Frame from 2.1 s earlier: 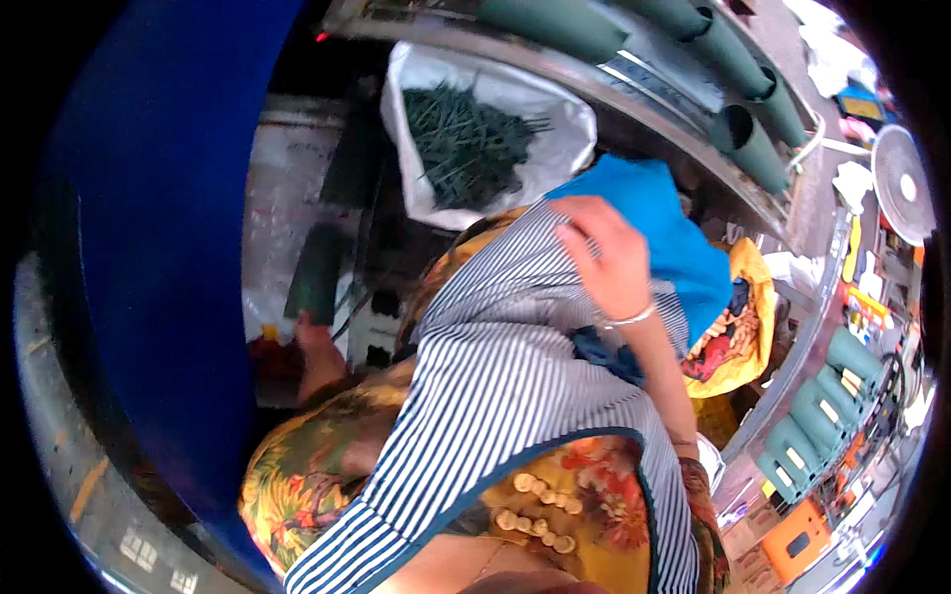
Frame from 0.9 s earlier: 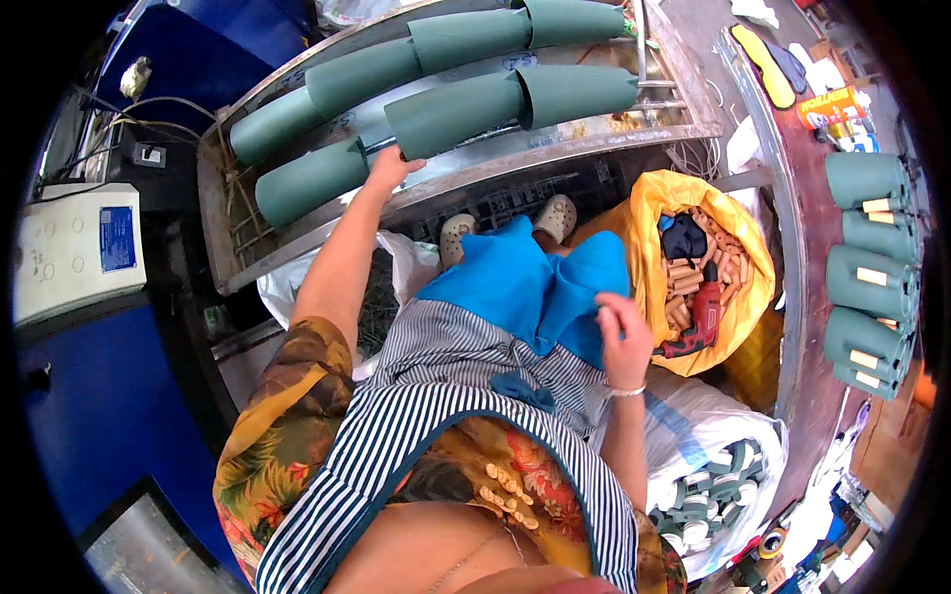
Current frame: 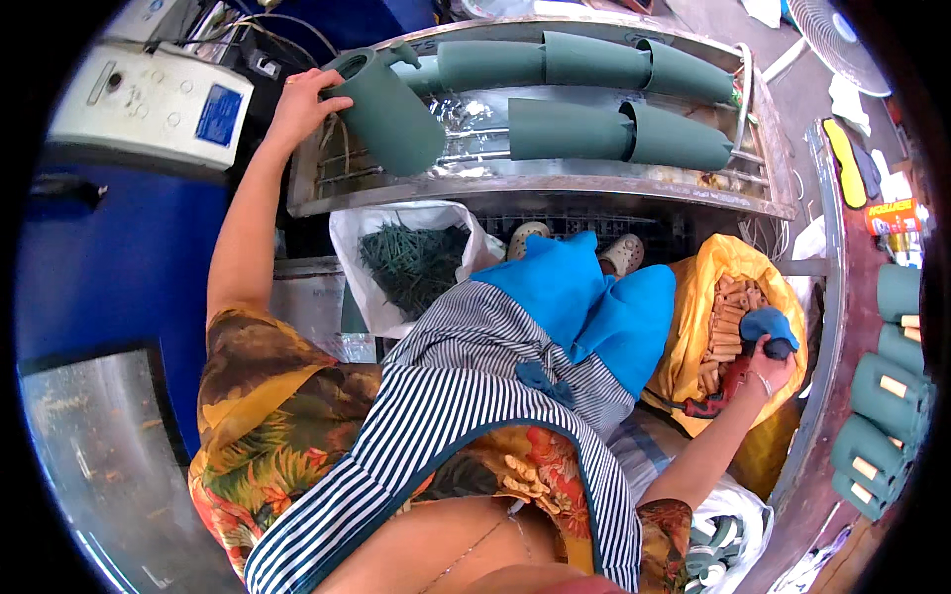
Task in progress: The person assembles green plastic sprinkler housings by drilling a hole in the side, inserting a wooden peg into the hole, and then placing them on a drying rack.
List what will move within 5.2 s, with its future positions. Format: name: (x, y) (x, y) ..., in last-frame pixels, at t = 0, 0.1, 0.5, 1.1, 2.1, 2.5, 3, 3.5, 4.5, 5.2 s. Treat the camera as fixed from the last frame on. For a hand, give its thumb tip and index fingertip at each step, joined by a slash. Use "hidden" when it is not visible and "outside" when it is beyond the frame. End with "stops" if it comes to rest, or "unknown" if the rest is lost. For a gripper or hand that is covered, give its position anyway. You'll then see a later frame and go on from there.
green plastic jug-shaped housing: (386, 113) (389, 142) (388, 154) (377, 169) (674, 212) (682, 322) (633, 315) (577, 347) (568, 344) (563, 343)
blue and dark gray cloth: (768, 331) (766, 326) (603, 188) (443, 152) (663, 294) (745, 353) (724, 331) stops
red electric drill: (725, 389) (725, 389) (725, 389) (725, 389) (725, 389) (725, 389) (725, 389) (728, 375) (626, 441) (621, 415)
left hand: (347, 101)/(339, 85) (358, 127)/(349, 112) (409, 118)/(390, 103) (411, 132)/(411, 104) (550, 184)/(570, 182) (554, 237)/(561, 215) (563, 250)/(570, 248) (523, 280)/(535, 268) (527, 301)/(530, 290) (523, 304)/(523, 290)
right hand: (792, 352)/(788, 334) (788, 348)/(784, 323) (649, 198)/(630, 186) (443, 152)/(454, 136) (636, 283)/(634, 250) (750, 359)/(757, 320) (692, 353)/(725, 338) (732, 393)/(716, 387) (643, 509)/(632, 465) (647, 467)/(624, 446)

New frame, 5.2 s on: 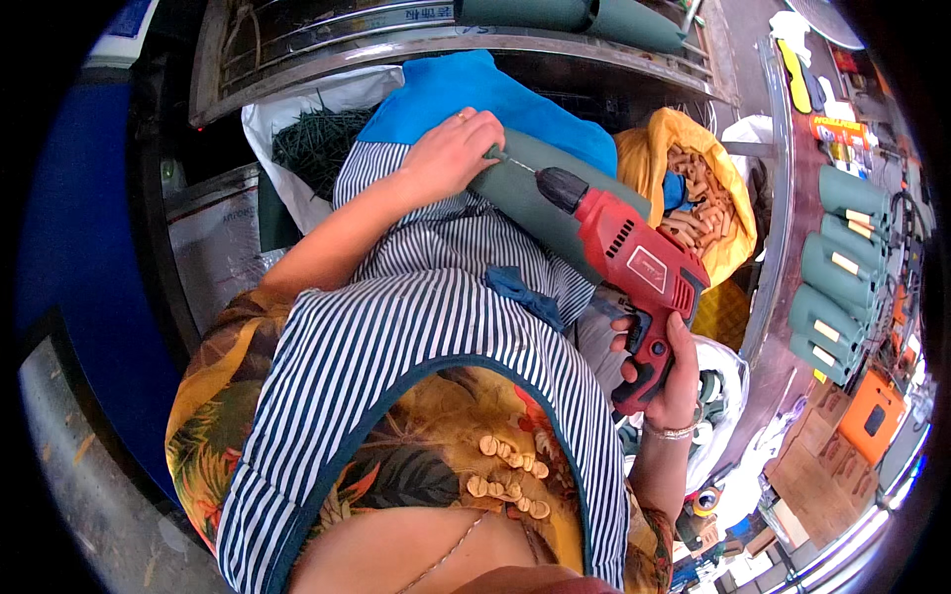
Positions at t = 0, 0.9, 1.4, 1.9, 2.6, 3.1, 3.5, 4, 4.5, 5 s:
green plastic jug-shaped housing: (542, 200) (544, 202) (542, 201) (547, 193) (565, 198) (572, 173) (544, 174) (527, 191) (582, 227) (551, 203)
red electric drill: (636, 264) (631, 257) (622, 244) (613, 247) (704, 269) (692, 248) stops
wooden peg handle: hidden hidden hidden hidden hidden hidden (667, 235) (595, 215) (533, 216) (516, 159)
left hand: (493, 162)/(496, 143) (491, 168)/(495, 149) (493, 168)/(494, 149) (492, 164)/(499, 146) (513, 139)/(504, 130) (543, 91)/(518, 98) (474, 73)/(474, 100) (499, 105)/(492, 131) (538, 152)/(532, 168) (493, 161)/(512, 132)
right hand: (679, 314)/(642, 299) (672, 302)/(639, 296) (663, 291)/(632, 290) (651, 302)/(620, 285) (700, 296)/(690, 276) (680, 263)/(691, 269) (660, 233)/(672, 233) (576, 219)/(604, 203) (518, 226)/(542, 216) (700, 420)/(708, 422)

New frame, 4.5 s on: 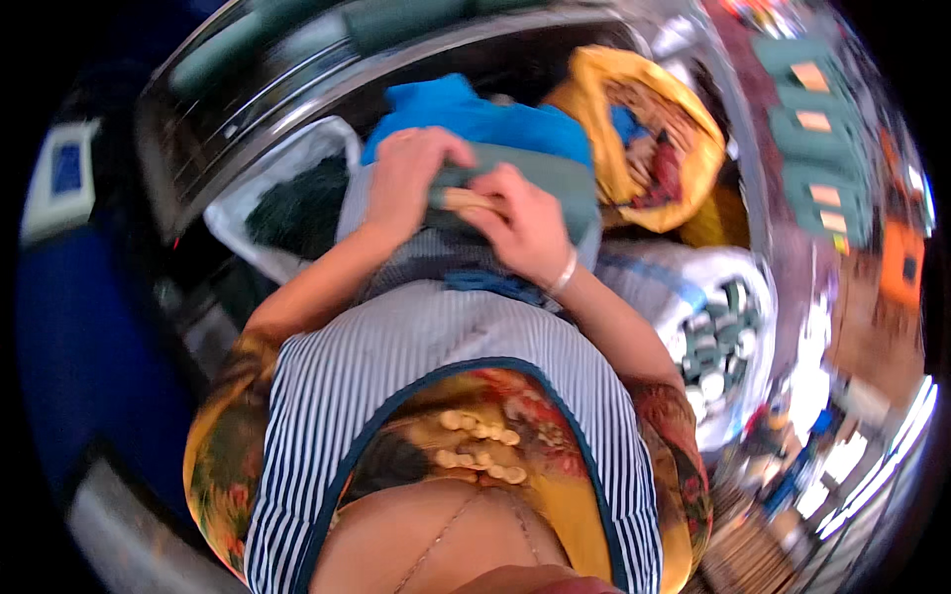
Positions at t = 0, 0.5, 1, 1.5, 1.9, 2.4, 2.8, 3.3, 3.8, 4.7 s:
green plastic jug-shaped housing: (520, 190) (494, 182) (507, 101) (553, 114) (521, 117) (523, 122) (525, 125) (526, 127) (527, 131) (550, 191)
wooden peg handle: (473, 200) (441, 158) (437, 54) (474, 130) (453, 145) (467, 153) (478, 153) (479, 157) (485, 162) (539, 99)
green and white round lid: hidden hidden (731, 365) (668, 192) (586, 132) (591, 155) (598, 159) (598, 165) (597, 180) hidden
left hand: (446, 145)/(456, 159) (421, 169)/(427, 137) (433, 69)/(429, 84) (502, 125)/(528, 142) (488, 133)/(509, 146) (502, 144)/(519, 154) (518, 149)/(532, 155) (519, 153)/(530, 161) (522, 164)/(535, 173) (512, 103)/(527, 77)
right hand: (464, 215)/(481, 197) (737, 327)/(746, 326) (728, 362)/(731, 370) (716, 199)/(726, 197) (586, 193)/(627, 149) (611, 191)/(587, 147) (627, 184)/(595, 142) (625, 184)/(596, 142) (563, 202)/(645, 128) (632, 493)/(631, 509)

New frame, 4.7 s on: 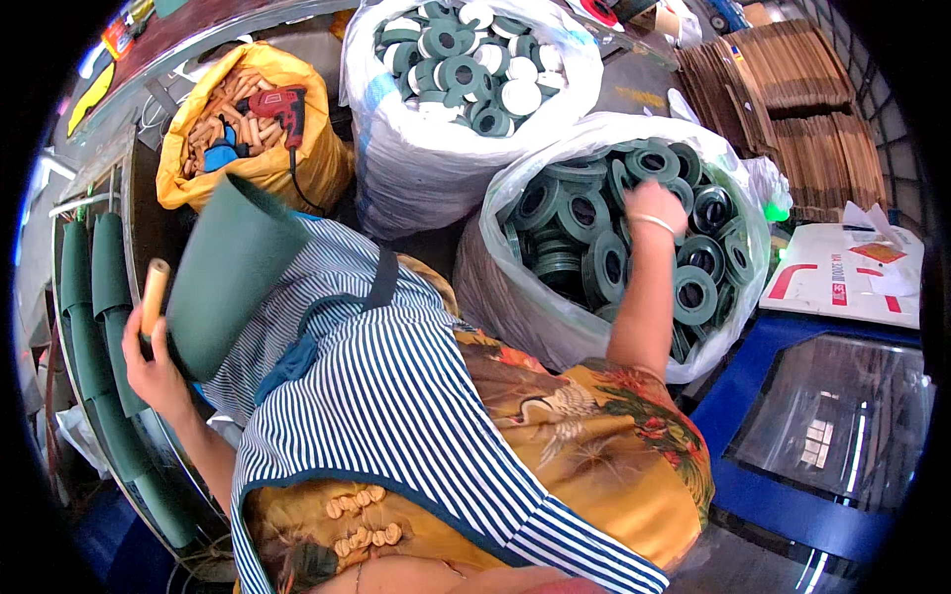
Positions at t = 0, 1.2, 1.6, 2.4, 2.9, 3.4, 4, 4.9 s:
green plastic jug-shaped housing: (230, 275) (150, 319) (199, 341) (172, 288) outside hidden hidden hidden
green plastic jug-shaped housing: hidden hidden hidden hidden hidden (312, 505) (346, 494) (410, 485)
wooden peg handle: (153, 297) (148, 337) (184, 300) (269, 283) hidden hidden hidden hidden
green ring-shaped base cap: (664, 196) (185, 182) (207, 248) hidden hidden hidden hidden hidden
left hand: (156, 322)/(139, 309) (125, 406)/(122, 379) (143, 341)/(170, 330) (183, 320)/(174, 293) (195, 308)/(174, 288) (228, 416)/(215, 422) (377, 483)/(373, 477) (450, 487)/(442, 481)
right hand: (621, 190)/(646, 195) (239, 205)/(195, 172) (302, 317)/(232, 296) (207, 265)/(202, 259) outside outside (202, 5)/outside (149, 303)/(141, 326)

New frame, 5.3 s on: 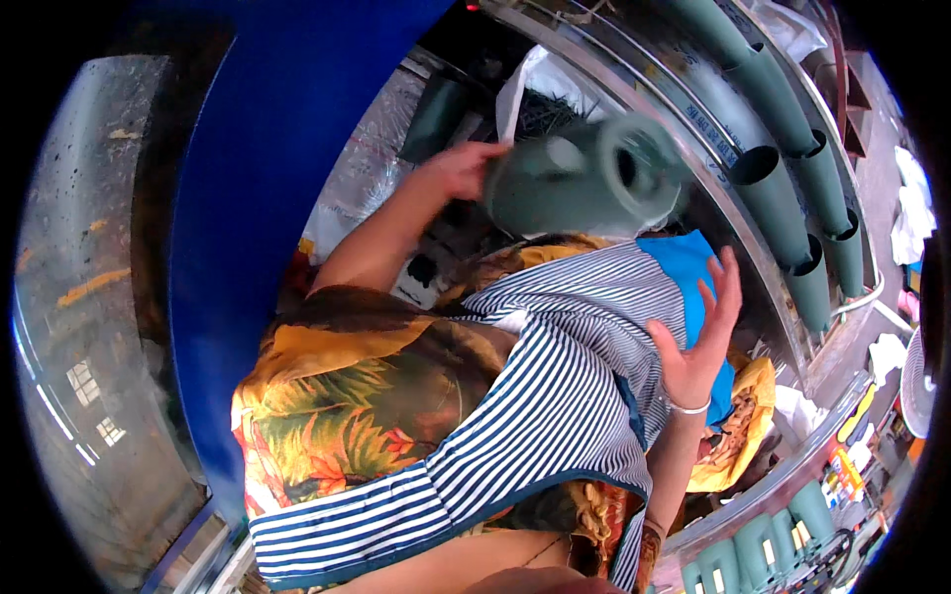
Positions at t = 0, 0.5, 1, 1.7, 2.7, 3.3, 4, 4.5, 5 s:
green plastic jug-shaped housing: (582, 178) (736, 367) (722, 418) (717, 391) (692, 94) (657, 96) (720, 116) (709, 105) (709, 105)
green plastic jug-shaped housing: (846, 255) (846, 255) (846, 255) (846, 255) (846, 255) (846, 255) (844, 238) (858, 383) (824, 385)
green plastic jug-shaped housing: (434, 119) (434, 119) (424, 121) (427, 155) (508, 170) hidden hidden hidden hidden
left hand: (506, 144)/(525, 159) (452, 129)/(455, 131) (422, 157)/(427, 157) (399, 174)/(393, 170) (665, 18)/(654, 27) (640, 33)/(624, 35) (666, 64)/(677, 42) (648, 113)/(656, 99) (842, 371)/(860, 343)
right hand: (661, 316)/(722, 270) (743, 455)/(783, 449) (722, 495)/(756, 491) (716, 477)/(754, 459) (734, 373)/(734, 360) (820, 310)/(829, 309) (867, 265)/(870, 270) (868, 402)/(871, 404) (802, 352)/(804, 344)

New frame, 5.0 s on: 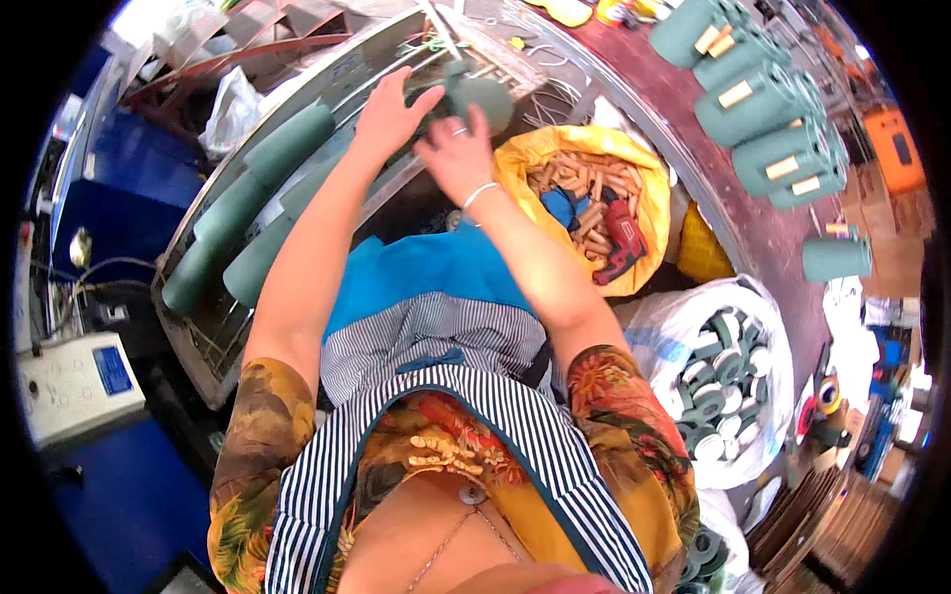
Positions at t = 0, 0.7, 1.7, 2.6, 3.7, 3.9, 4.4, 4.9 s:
green plastic jug-shaped housing: (473, 104) (438, 139) (394, 164) (435, 238) (436, 300) (444, 310) (450, 325) (432, 322)
blue and dark gray cloth: (563, 206) (568, 173) (459, 205) (526, 279) (543, 218) stops
red electric drill: (621, 238) (621, 238) (621, 238) (621, 238) (621, 230) (636, 252) (588, 294) (520, 339)
left hand: (434, 98)/(410, 76) (402, 144)/(388, 128) (285, 244)/(319, 218) (326, 253)/(333, 232) (367, 321)/(365, 301) (371, 327)/(371, 308) (395, 338)/(384, 328) (399, 337)/(387, 328)
right hand: (436, 151)/(431, 148) (586, 159)/(583, 166) (506, 142)/(451, 125) (534, 258)/(515, 247) (638, 240)/(627, 239) (653, 264)/(642, 259) (650, 336)/(607, 331) (579, 351)/(553, 357)

